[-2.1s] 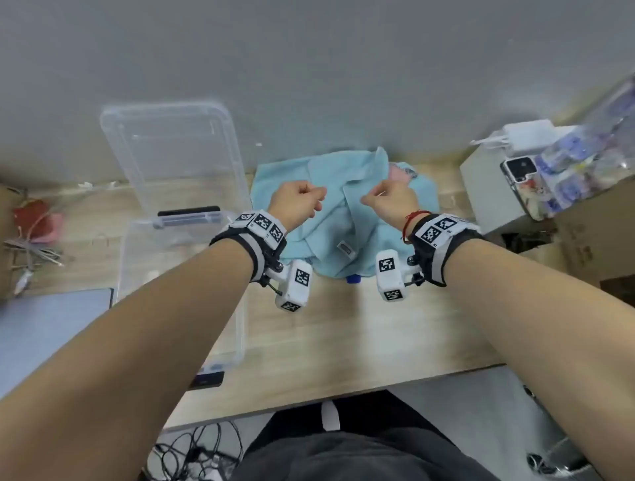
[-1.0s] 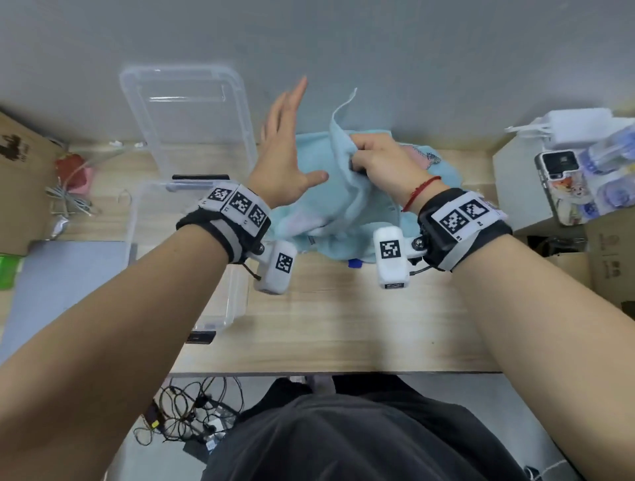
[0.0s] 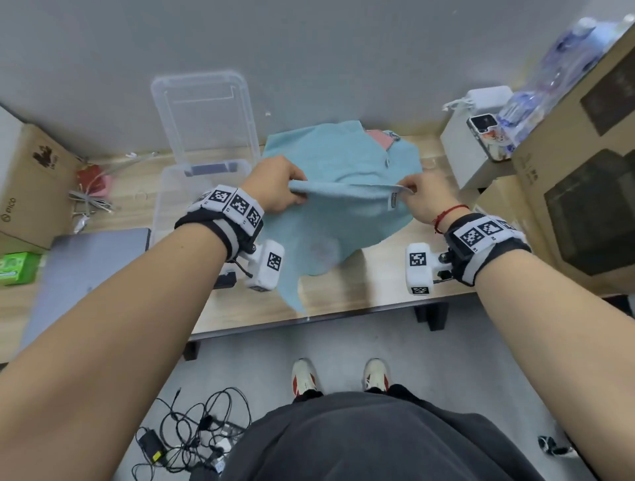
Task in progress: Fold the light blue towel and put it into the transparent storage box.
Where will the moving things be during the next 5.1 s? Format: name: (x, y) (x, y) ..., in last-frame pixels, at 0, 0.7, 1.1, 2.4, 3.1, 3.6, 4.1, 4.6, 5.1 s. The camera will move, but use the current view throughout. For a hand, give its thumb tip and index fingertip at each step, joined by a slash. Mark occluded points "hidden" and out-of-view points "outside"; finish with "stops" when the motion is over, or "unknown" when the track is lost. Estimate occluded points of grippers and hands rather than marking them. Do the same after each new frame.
light blue towel with pink stain: (332, 226) (367, 221) (356, 208) (353, 264) (349, 262) (351, 264) (351, 264) (353, 268) (359, 265)
left hand: (303, 200)/(305, 191) (321, 202)/(293, 216) (306, 175)/(291, 179) (305, 249)/(301, 255) (293, 238)/(291, 246) (299, 240)/(286, 237) (366, 284)/(356, 274) (373, 291)/(358, 278) (372, 285)/(358, 275)
right hand: (404, 193)/(395, 198) (430, 166)/(453, 187) (441, 138)/(429, 154) (417, 237)/(415, 245) (406, 225)/(407, 236) (401, 236)/(420, 238) (413, 265)/(418, 259) (410, 276)/(411, 270) (404, 260)/(410, 258)

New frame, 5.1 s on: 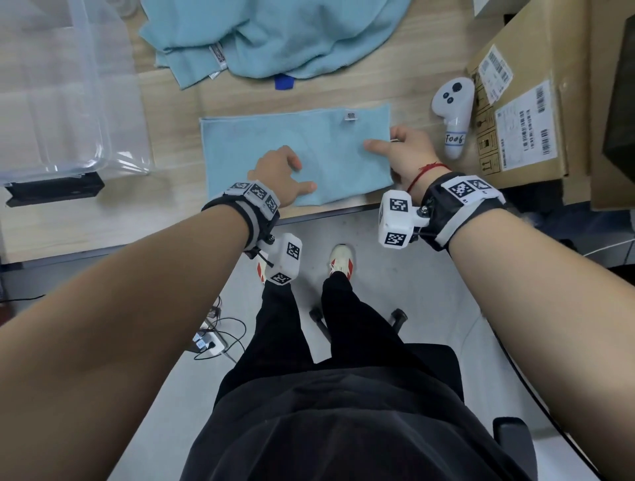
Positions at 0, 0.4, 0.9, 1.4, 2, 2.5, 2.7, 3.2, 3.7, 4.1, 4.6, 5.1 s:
light blue towel with pink stain: (298, 154) (257, 159) (241, 146) (239, 159) (267, 160) (268, 160) (270, 159) (279, 159) (284, 163) (285, 163) (285, 164) (293, 171)
left hand: (316, 184)/(297, 169) (238, 185)/(234, 178) (191, 150)/(220, 175) (213, 182)/(188, 169) (230, 184)/(222, 179) (224, 197)/(236, 185) (207, 196)/(232, 185) (233, 173)/(223, 182) (227, 142)/(213, 169) (225, 141)/(206, 165) (229, 141)/(200, 159) (244, 170)/(237, 144)
right hand: (362, 147)/(371, 144) (277, 141)/(285, 135) (205, 162)/(212, 160) (254, 153)/(254, 153) (280, 235)/(271, 189) (296, 197)/(288, 187) (290, 180)/(293, 177) (287, 152)/(297, 150) (290, 131)/(302, 154) (301, 135)/(316, 151) (296, 119)/(303, 113) (287, 165)/(308, 137)

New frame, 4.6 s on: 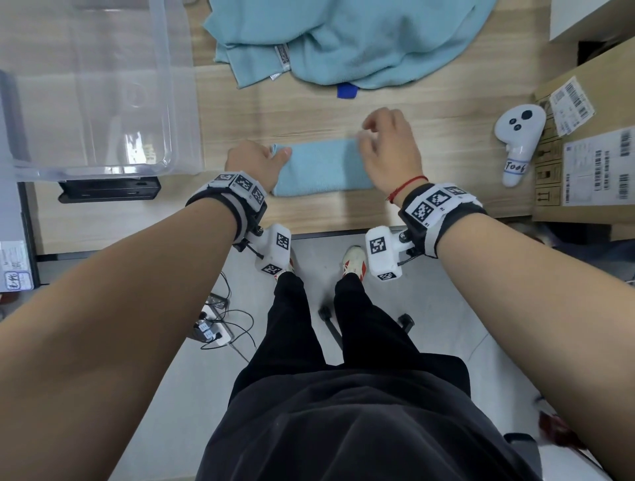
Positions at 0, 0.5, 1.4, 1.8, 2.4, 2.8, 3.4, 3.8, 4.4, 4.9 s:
light blue towel with pink stain: (321, 167) (320, 174) (308, 106) (157, 24) (109, 40) (118, 37) (93, 25) stops
left hand: (287, 148)/(260, 165) (298, 179)/(291, 150) (261, 62)/(241, 94) outside/(54, 9) (22, 14)/(20, 19) outside outside outside outside outside
right hand: (364, 134)/(369, 127) (341, 177)/(365, 150) (325, 56)/(339, 73) outside outside outside (125, 87)/(97, 54) (95, 49)/(83, 24) outside outside

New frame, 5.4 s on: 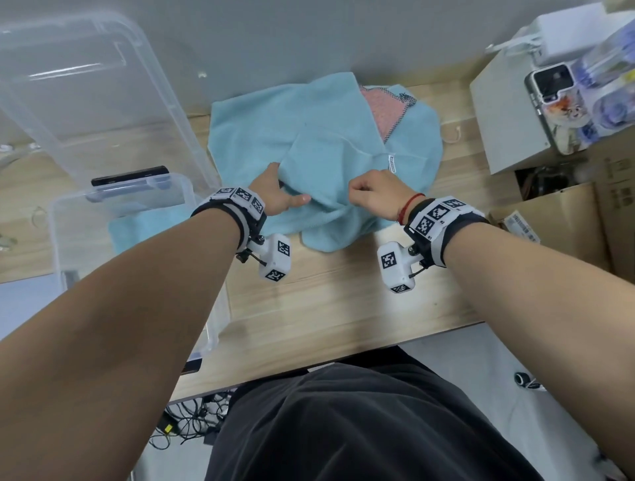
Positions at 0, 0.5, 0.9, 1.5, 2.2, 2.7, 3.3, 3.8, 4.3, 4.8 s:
light blue towel: (335, 183) (332, 208) (330, 253) (316, 342) (355, 294) (369, 273) (376, 258) (365, 302) (358, 321) (351, 309)
left hand: (311, 198)/(285, 175) (313, 210)/(309, 210) (292, 255)/(305, 272) (296, 359)/(348, 344) (304, 311)/(248, 311) (288, 302)/(262, 286) (190, 209)/(195, 268) (276, 301)/(274, 319) (278, 308)/(272, 332) (276, 289)/(271, 308)
right hand: (354, 195)/(365, 204) (361, 181)/(314, 138) (365, 233)/(311, 197) (355, 340)/(351, 316) (433, 259)/(445, 251) (490, 231)/(482, 239) (578, 163)/(570, 214) (467, 277)/(459, 284) (440, 286)/(442, 298) (422, 264)/(423, 273)

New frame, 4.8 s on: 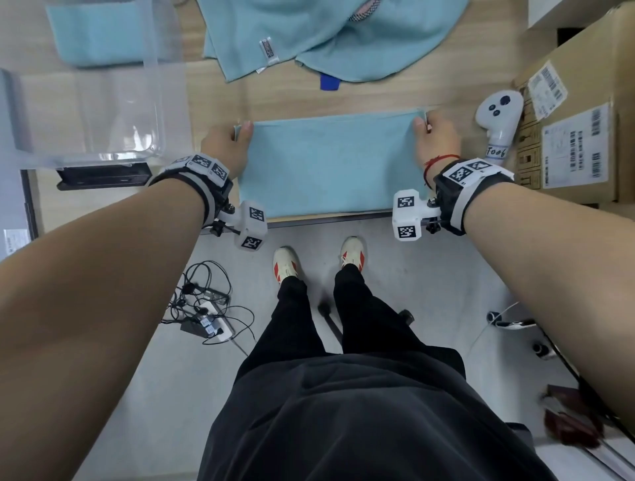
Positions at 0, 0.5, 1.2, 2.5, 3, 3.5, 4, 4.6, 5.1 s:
light blue towel: (330, 165) (328, 165) (341, 165) (346, 164) (301, 165) (301, 161) (303, 168) stops
left hand: (247, 122)/(241, 149) (246, 129)/(239, 144) (286, 133)/(277, 130) (341, 183)/(329, 168) (288, 210)/(273, 183) (289, 214)/(272, 182) (265, 198)/(258, 182) (284, 184)/(251, 169) (271, 214)/(265, 197)
right hand: (421, 120)/(420, 134) (424, 118)/(425, 130) (401, 145)/(430, 145) (398, 150)/(396, 140) (304, 165)/(308, 160) (277, 176)/(284, 172) (290, 163)/(294, 168) (307, 213)/(308, 179) (342, 228)/(318, 182)

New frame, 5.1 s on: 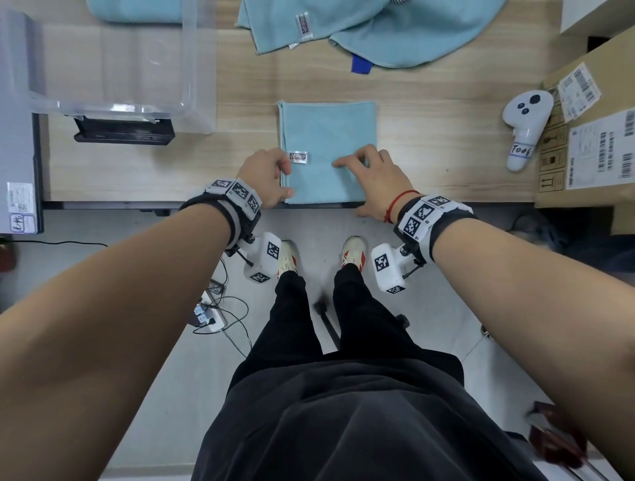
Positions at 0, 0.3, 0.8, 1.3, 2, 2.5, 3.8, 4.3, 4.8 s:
light blue towel: (328, 152) (332, 152) (333, 154) (329, 151) (330, 150) (329, 149) (325, 162) (340, 167) (345, 170)
left hand: (290, 193)/(286, 175) (321, 195)/(316, 171) (301, 212)/(305, 176) (301, 166)/(293, 170) (297, 137)/(287, 155) (286, 124)/(269, 149) (297, 135)/(291, 152) (321, 158)/(313, 142) (326, 157)/(315, 151)
right hand: (360, 214)/(341, 165) (366, 200)/(353, 172) (357, 182)/(363, 176) (365, 175)/(373, 172) (367, 122)/(371, 142) (369, 122)/(372, 145) (347, 147)/(346, 132) (376, 140)/(384, 142) (374, 146)/(370, 127)

